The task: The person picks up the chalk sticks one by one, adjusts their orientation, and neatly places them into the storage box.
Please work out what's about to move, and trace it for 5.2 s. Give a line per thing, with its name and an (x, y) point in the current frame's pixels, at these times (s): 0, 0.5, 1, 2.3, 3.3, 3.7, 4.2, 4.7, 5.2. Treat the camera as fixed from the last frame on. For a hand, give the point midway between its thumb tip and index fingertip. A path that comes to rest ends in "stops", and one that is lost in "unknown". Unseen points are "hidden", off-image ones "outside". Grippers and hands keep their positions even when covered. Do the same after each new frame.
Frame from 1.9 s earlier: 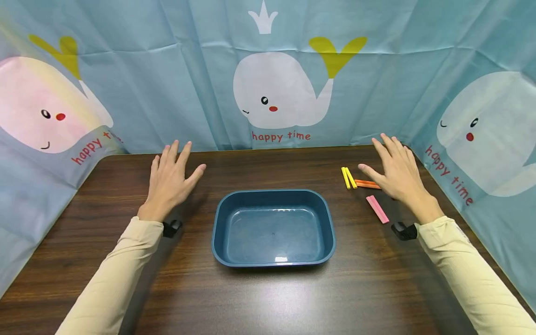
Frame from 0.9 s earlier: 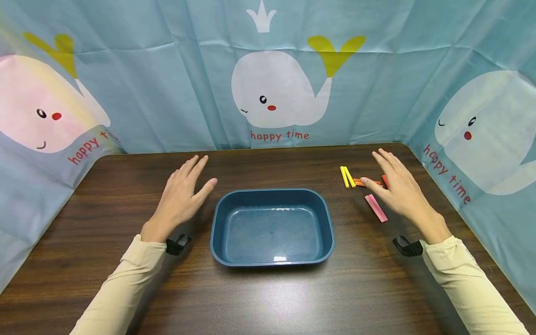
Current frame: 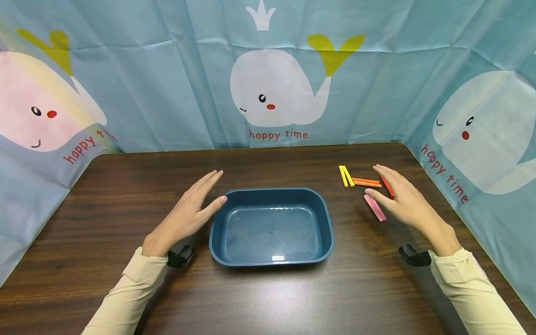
pink chalk stick: (374, 208) (374, 208) (374, 208) (370, 208) (369, 207) (366, 206) (362, 206) (356, 202) (348, 199)
right hand: (367, 180) (368, 189) (367, 198) (365, 207) (361, 203) (360, 205) (357, 207) (352, 204) (345, 201)

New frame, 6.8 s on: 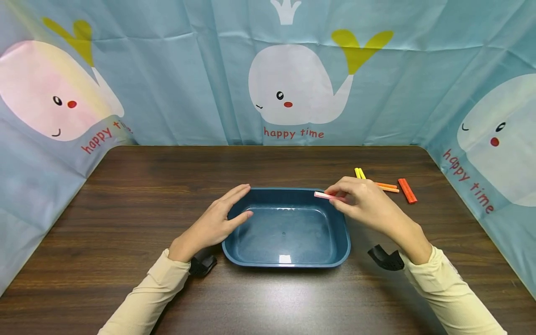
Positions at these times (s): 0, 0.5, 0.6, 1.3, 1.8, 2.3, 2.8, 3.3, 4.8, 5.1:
pink chalk stick: (330, 197) (317, 201) (315, 203) (308, 206) (304, 210) (302, 211) (303, 213) stops
right hand: (325, 200) (312, 204) (309, 205) (300, 209) (295, 212) (293, 214) (296, 215) (296, 215) (338, 201) (350, 201)

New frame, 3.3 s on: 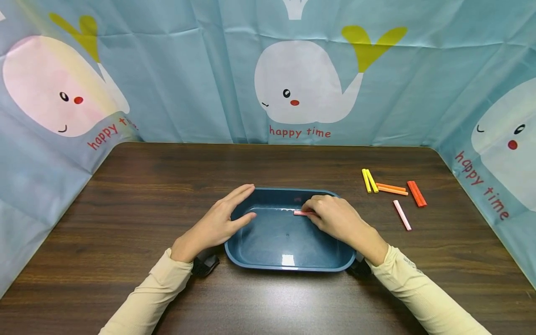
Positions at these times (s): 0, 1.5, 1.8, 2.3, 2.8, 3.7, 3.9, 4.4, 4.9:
pink chalk stick: (403, 215) (403, 215) (403, 215) (403, 215) (403, 215) (402, 215) (400, 214) (395, 211) (387, 208)
right hand: (300, 216) (345, 203) (357, 203) (376, 207) (392, 208) (395, 216) (395, 216) (392, 213) (385, 211)

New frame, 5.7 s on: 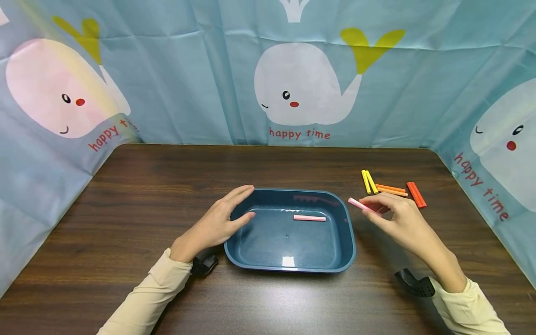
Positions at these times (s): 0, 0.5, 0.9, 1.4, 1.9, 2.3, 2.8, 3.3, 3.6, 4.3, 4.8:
pink chalk stick: (363, 207) (349, 205) (329, 207) (313, 215) (309, 220) stops
right hand: (359, 210) (344, 208) (325, 211) (307, 219) (305, 223) (304, 223) (304, 224) (303, 223) (301, 223) (310, 212) (328, 202)

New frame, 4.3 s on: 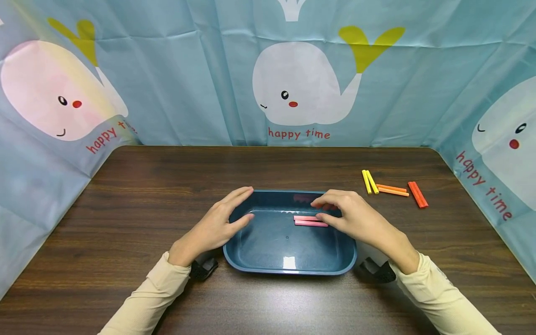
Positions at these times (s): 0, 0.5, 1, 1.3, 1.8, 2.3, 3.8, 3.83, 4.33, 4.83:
right hand: (310, 213) (328, 203) (345, 200) (353, 200) (375, 197) (394, 194) (418, 191) (418, 191) (420, 193) (422, 197)

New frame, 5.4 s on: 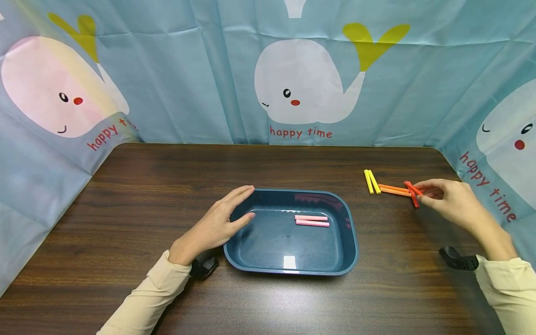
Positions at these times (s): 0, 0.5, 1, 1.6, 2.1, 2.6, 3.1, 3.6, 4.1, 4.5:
red chalk stick: (417, 192) (399, 192) (375, 193) (353, 200) (335, 207) (321, 215) (313, 221) (311, 225) stops
right hand: (414, 194) (396, 196) (371, 197) (347, 203) (331, 210) (315, 217) (305, 225) stops

